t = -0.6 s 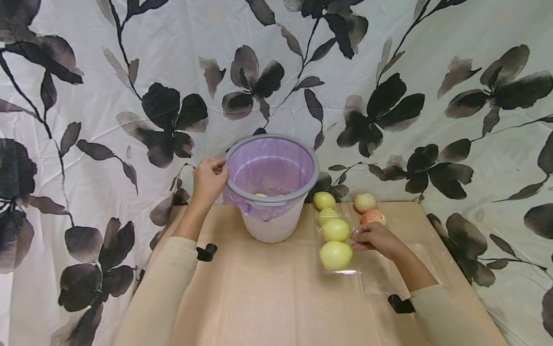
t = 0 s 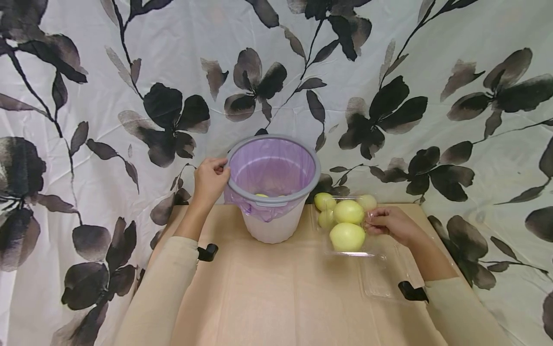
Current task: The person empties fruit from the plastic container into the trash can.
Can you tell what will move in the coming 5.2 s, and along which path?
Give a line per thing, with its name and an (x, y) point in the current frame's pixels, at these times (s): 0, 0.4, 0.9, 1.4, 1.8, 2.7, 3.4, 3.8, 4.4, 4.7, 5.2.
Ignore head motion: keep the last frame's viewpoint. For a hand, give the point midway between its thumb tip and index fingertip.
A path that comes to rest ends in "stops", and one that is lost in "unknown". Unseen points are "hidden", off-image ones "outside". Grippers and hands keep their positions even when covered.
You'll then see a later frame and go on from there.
clear plastic container: (348, 227) (355, 205) (355, 181) (347, 154) (329, 141) (298, 135) (291, 133) (288, 132) (290, 128) (300, 130) (335, 133)
yellow lemon: (347, 237) (353, 216) (353, 191) (345, 161) (325, 152) (295, 151) (289, 150) (284, 154) hidden hidden hidden
yellow lemon: (348, 212) (356, 191) (357, 168) (349, 140) (332, 127) (295, 124) (285, 123) (280, 125) (274, 190) stops
right hand: (374, 221) (383, 200) (384, 175) (375, 149) (356, 137) (323, 128) (314, 127) (311, 126) (312, 122) (324, 126) (357, 139)

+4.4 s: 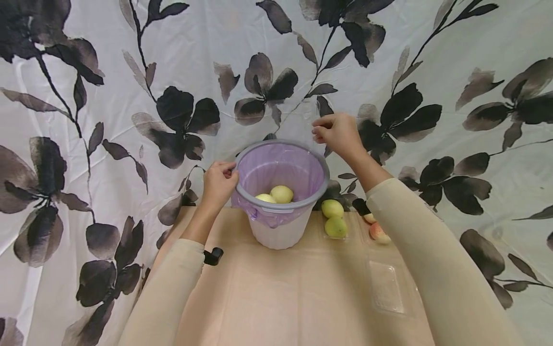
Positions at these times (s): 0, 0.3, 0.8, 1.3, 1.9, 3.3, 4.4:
clear plastic container: (299, 133) (310, 136) (345, 139) (369, 161) (364, 208) (337, 278) (334, 280)
right hand: (321, 127) (334, 132) (368, 146) (394, 170) (392, 214) (361, 268) (374, 252)

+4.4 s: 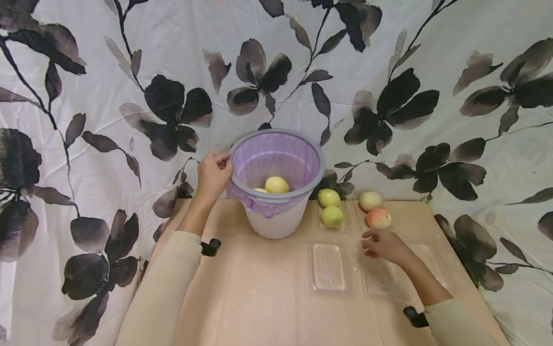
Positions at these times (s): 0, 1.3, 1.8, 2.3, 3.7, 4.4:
clear plastic container: (375, 213) (375, 213) (375, 213) (375, 219) (382, 210) (384, 191)
red-blushed peach: (378, 218) (378, 218) (378, 218) (375, 224) (382, 216) (384, 202)
pale peach with pink blush: (371, 201) (371, 201) (371, 201) (374, 206) (379, 195) (378, 178)

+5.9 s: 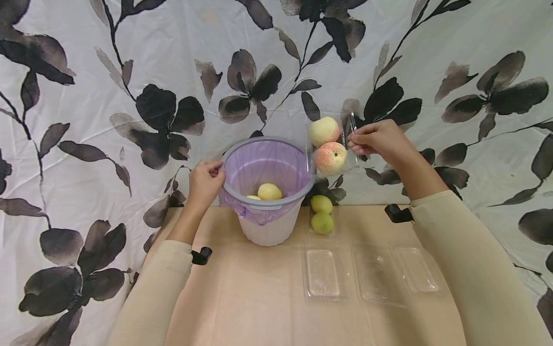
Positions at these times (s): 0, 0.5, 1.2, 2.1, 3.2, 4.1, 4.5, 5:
clear plastic container: (331, 145) (313, 136) (299, 132) (290, 136) (330, 127) (374, 175) (371, 192) (369, 209)
red-blushed peach: (330, 159) (314, 150) (299, 147) (291, 153) hidden hidden hidden hidden
pale peach with pink blush: (325, 132) (308, 122) (291, 118) (279, 126) (249, 185) stops
right hand: (358, 137) (340, 130) (323, 125) (312, 127) (351, 126) (400, 176) (398, 192) (398, 205)

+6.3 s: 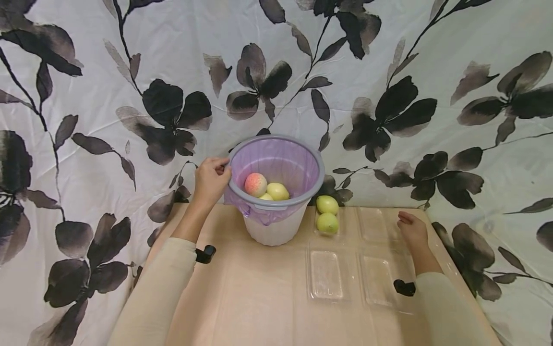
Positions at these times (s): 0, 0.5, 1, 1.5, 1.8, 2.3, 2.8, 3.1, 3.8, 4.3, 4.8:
clear plastic container: (327, 219) (327, 219) (327, 219) (327, 219) (327, 219) (326, 220) (330, 219) (338, 215) (359, 209) (364, 198) (361, 181)
yellow-green lemon: (327, 224) (327, 224) (327, 224) (327, 224) (327, 224) (324, 225) (328, 225) (337, 221) (358, 216) (364, 208) (361, 191)
yellow lemon: (327, 205) (327, 205) (327, 205) (327, 205) (327, 205) (327, 206) (331, 206) (338, 203) (358, 195) (361, 185) (359, 166)
right hand: (407, 217) (394, 207) (366, 208) (356, 213) (353, 216) (350, 222) (355, 215) (363, 212) (386, 206) (393, 194) (393, 173)

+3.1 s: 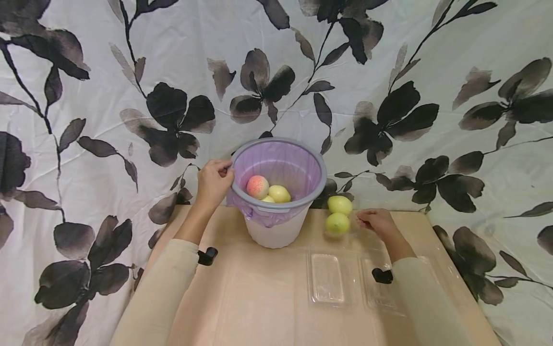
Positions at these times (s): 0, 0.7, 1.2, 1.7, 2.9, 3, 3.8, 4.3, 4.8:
clear plastic container: (340, 217) (360, 212) (365, 201) (363, 185) (327, 138) (324, 138) (307, 134) (300, 132) (296, 132)
yellow-green lemon: (338, 224) (359, 219) (365, 211) (363, 195) (323, 152) (321, 152) (303, 150) (298, 150) (293, 149)
yellow lemon: (340, 206) (360, 198) (363, 189) (360, 170) (327, 122) (323, 122) (301, 119) (292, 119) (286, 121)
right hand: (365, 214) (387, 209) (394, 197) (395, 177) (359, 136) (355, 136) (335, 130) (329, 126) (325, 127)

